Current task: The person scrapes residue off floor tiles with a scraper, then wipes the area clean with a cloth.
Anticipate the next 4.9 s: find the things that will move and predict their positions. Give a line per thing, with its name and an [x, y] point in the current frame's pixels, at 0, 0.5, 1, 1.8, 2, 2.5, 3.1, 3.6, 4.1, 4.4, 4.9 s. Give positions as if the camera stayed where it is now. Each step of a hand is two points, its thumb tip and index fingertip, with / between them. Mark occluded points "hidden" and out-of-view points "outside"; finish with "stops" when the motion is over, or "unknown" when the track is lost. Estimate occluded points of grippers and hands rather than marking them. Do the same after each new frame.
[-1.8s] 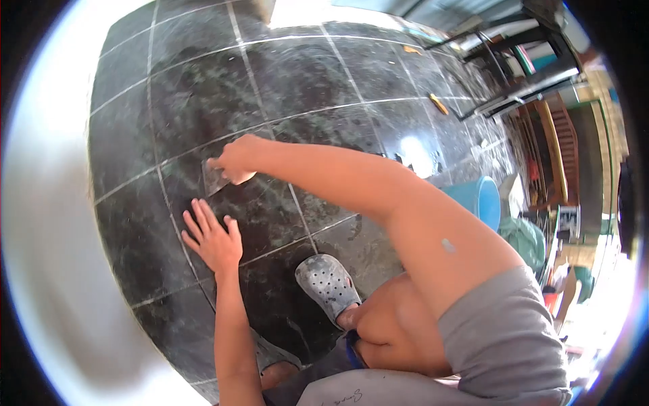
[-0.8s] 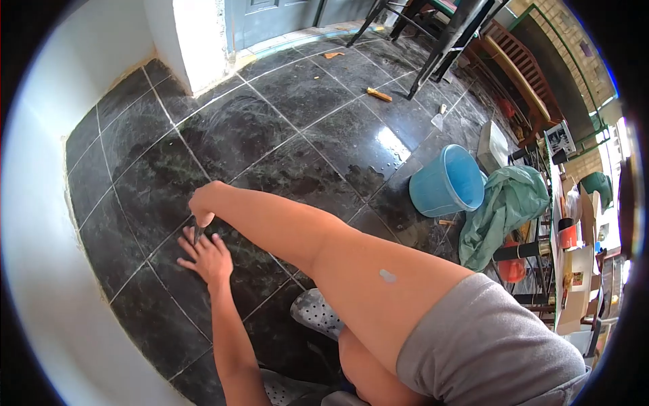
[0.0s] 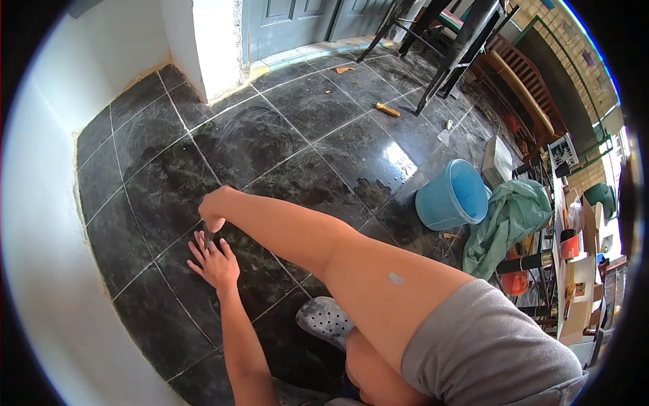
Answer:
metal scraper with wooden handle: [209, 231] [213, 218] [226, 204] [211, 221] [205, 206] [222, 197] [227, 179] [238, 172] [271, 180] [252, 209] [242, 215]
left hand: [222, 241]/[204, 235] [228, 244]/[203, 238] [258, 257]/[231, 249] [250, 250]/[231, 234] [215, 244]/[200, 231] [191, 250]/[177, 238] [262, 236]/[249, 218] [271, 219]/[260, 202] [273, 221]/[263, 206] [309, 235]/[299, 219] [309, 235]/[298, 222]
right hand: [215, 224]/[213, 221] [219, 213]/[218, 208] [225, 210]/[233, 202] [219, 217]/[222, 218] [207, 205]/[212, 203] [221, 197]/[236, 193] [226, 183]/[243, 172] [236, 172]/[253, 171] [269, 191]/[268, 168] [256, 220]/[249, 202] [245, 226]/[240, 205]

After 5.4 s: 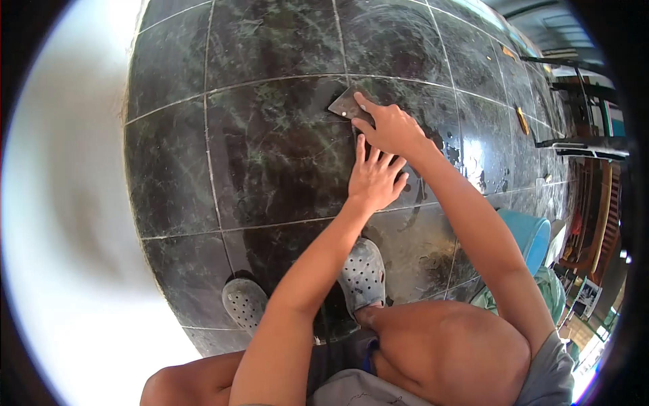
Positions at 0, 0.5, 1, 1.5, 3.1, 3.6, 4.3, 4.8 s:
metal scraper with wooden handle: [358, 109] [430, 160] [430, 213] [394, 137] [383, 137] stops
left hand: [405, 177]/[404, 152] [271, 134]/[284, 114] [356, 100]/[346, 77] [349, 100]/[351, 74] [331, 83]/[338, 64] stops
right hand: [356, 125]/[361, 97] [430, 170]/[430, 144] [430, 219]/[439, 199] [386, 148]/[405, 118] [373, 148]/[392, 127] stops

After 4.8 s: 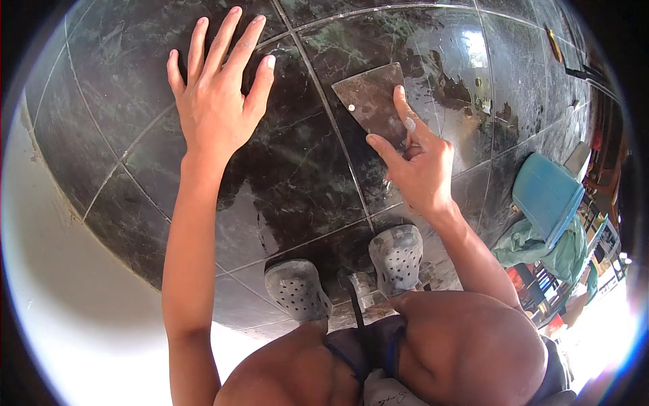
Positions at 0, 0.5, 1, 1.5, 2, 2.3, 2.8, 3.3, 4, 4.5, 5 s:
metal scraper with wooden handle: [384, 117] [384, 115] [386, 114] [389, 113] [363, 76] [398, 54] [393, 69] [382, 71] [384, 92] [382, 90] [446, 153]
right hand: [372, 140]/[396, 90] [377, 141]/[398, 87] [380, 140]/[401, 86] [378, 140]/[401, 86] [358, 106]/[379, 52] [385, 80]/[408, 41] [392, 93]/[413, 44] [382, 95]/[401, 37] [380, 123]/[406, 63] [381, 123]/[409, 69] [438, 184]/[466, 144]

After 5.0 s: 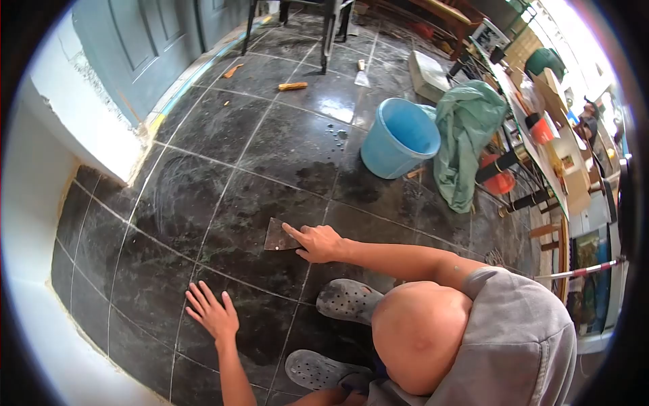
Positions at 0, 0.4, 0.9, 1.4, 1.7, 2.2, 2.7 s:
metal scraper with wooden handle: [290, 238] [311, 232] stops
left hand: [221, 294]/[199, 282] [193, 291]/[181, 277] [197, 306]/[180, 290] [216, 286]/[197, 265] [329, 139]/[306, 128] [374, 45]/[345, 40] [376, 28]/[343, 23]
right hand: [299, 253]/[285, 225] [341, 220]/[337, 197] [348, 178]/[347, 170] [445, 73]/[432, 75] [509, 23]/[508, 27] [498, 38]/[502, 34] [497, 36]/[497, 36]

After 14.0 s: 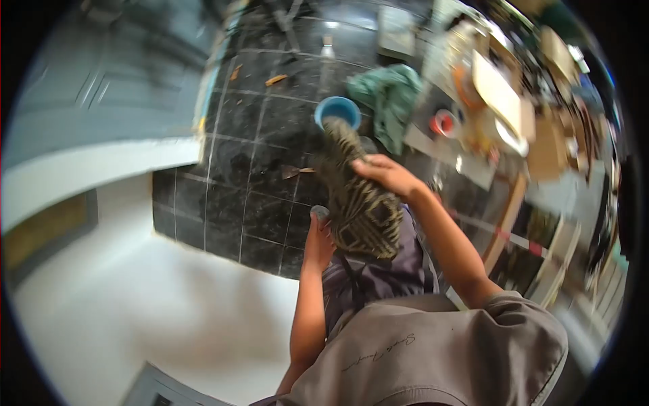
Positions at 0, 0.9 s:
dark olive striped cloth: [357, 198] [466, 286]
left hand: [312, 221]/[329, 217] [456, 319]/[464, 309]
right hand: [352, 167]/[349, 174] [470, 282]/[474, 260]

